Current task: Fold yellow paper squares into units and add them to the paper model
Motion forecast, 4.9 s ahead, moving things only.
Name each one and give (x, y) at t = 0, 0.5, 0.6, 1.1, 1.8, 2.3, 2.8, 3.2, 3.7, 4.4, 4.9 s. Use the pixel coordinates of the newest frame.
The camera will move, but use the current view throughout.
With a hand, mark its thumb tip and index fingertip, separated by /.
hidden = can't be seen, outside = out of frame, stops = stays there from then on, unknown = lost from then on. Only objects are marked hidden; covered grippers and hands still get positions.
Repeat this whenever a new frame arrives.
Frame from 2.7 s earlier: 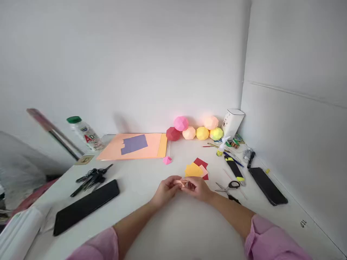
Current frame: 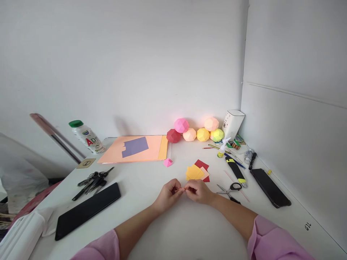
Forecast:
peach folded paper unit: (183, 189) (182, 181) (182, 181) (180, 182) (180, 182) (178, 182) (180, 186) (180, 185) (181, 186) stops
left hand: (184, 188)/(179, 193) (177, 180)/(173, 194) (179, 181)/(179, 195) (178, 180)/(178, 191) (179, 180)/(178, 192) (181, 183)/(181, 190) (181, 182)/(177, 197) (180, 181)/(182, 193) (182, 184)/(186, 191) (182, 188)/(188, 189) (185, 189)/(186, 189)
right hand: (187, 190)/(187, 194) (189, 183)/(189, 187) (190, 183)/(187, 186) (184, 190)/(184, 190) (186, 188)/(184, 189) (188, 189)/(181, 188) (185, 192)/(178, 191) (186, 190)/(179, 189) (186, 189)/(181, 191) (184, 187)/(184, 185) (184, 185)/(186, 186)

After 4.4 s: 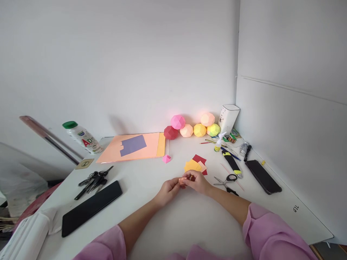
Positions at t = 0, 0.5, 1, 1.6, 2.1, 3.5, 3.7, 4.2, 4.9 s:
left hand: (181, 182)/(187, 182) (184, 182)/(185, 183) (182, 180)/(182, 184) (182, 179)/(181, 184) (182, 184)/(182, 186) (181, 177)/(178, 182) (179, 175)/(178, 181) (179, 175)/(179, 180) (181, 177)/(185, 178)
right hand: (183, 181)/(183, 179) (183, 179)/(185, 180) (183, 181)/(182, 178) (183, 183)/(189, 185) (185, 184)/(189, 184) (187, 182)/(191, 181) (186, 181)/(189, 180) (183, 184)/(185, 185) (183, 183)/(183, 185)

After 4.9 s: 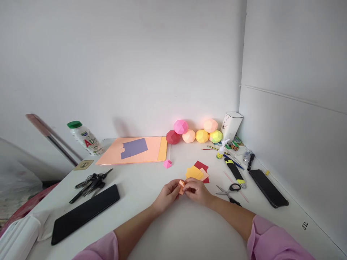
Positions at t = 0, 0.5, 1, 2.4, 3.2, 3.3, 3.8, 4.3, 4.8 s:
right hand: (184, 191)/(184, 193) (186, 192)/(184, 191) (184, 191)/(184, 194) (184, 190)/(187, 193) (187, 193)/(189, 195) (188, 192)/(188, 193) (186, 191)/(182, 193) (185, 188)/(184, 191) (185, 189)/(186, 182)

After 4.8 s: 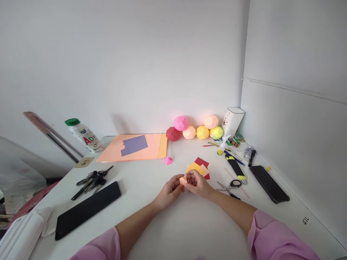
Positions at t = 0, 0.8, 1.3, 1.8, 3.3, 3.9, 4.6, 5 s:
left hand: (183, 184)/(185, 177) (183, 188)/(186, 180) (185, 186)/(182, 191) (184, 187)/(180, 189) (183, 182)/(181, 191) (185, 186)/(183, 193) (184, 188)/(179, 194) (184, 187)/(177, 194)
right hand: (185, 185)/(186, 179) (189, 189)/(191, 189) (187, 189)/(189, 188) (186, 184)/(189, 188) (186, 187)/(184, 190) (186, 184)/(188, 185) (187, 188)/(192, 188) (190, 187)/(193, 187)

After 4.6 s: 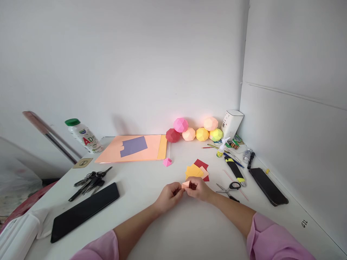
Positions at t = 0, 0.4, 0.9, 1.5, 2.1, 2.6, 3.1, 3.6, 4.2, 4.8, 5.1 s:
peach folded paper unit: (185, 185) (184, 185) (183, 186) (183, 183) (182, 185) (183, 181) (182, 174) (167, 166) stops
left hand: (183, 190)/(178, 196) (183, 189)/(176, 196) (180, 183)/(176, 195) (179, 180)/(179, 185) (180, 181)/(180, 185) (179, 179)/(180, 181) (187, 197)/(192, 189) (192, 215)/(193, 184) (192, 215)/(194, 184) (192, 218)/(193, 183) (192, 227)/(200, 194)
right hand: (186, 190)/(191, 190) (189, 189)/(192, 189) (187, 187)/(182, 185) (188, 180)/(186, 186) (186, 183)/(184, 185) (186, 180)/(186, 182) (188, 173)/(187, 175) (170, 164)/(170, 166) (169, 164)/(169, 164) (173, 158)/(163, 169) (158, 182)/(157, 191)

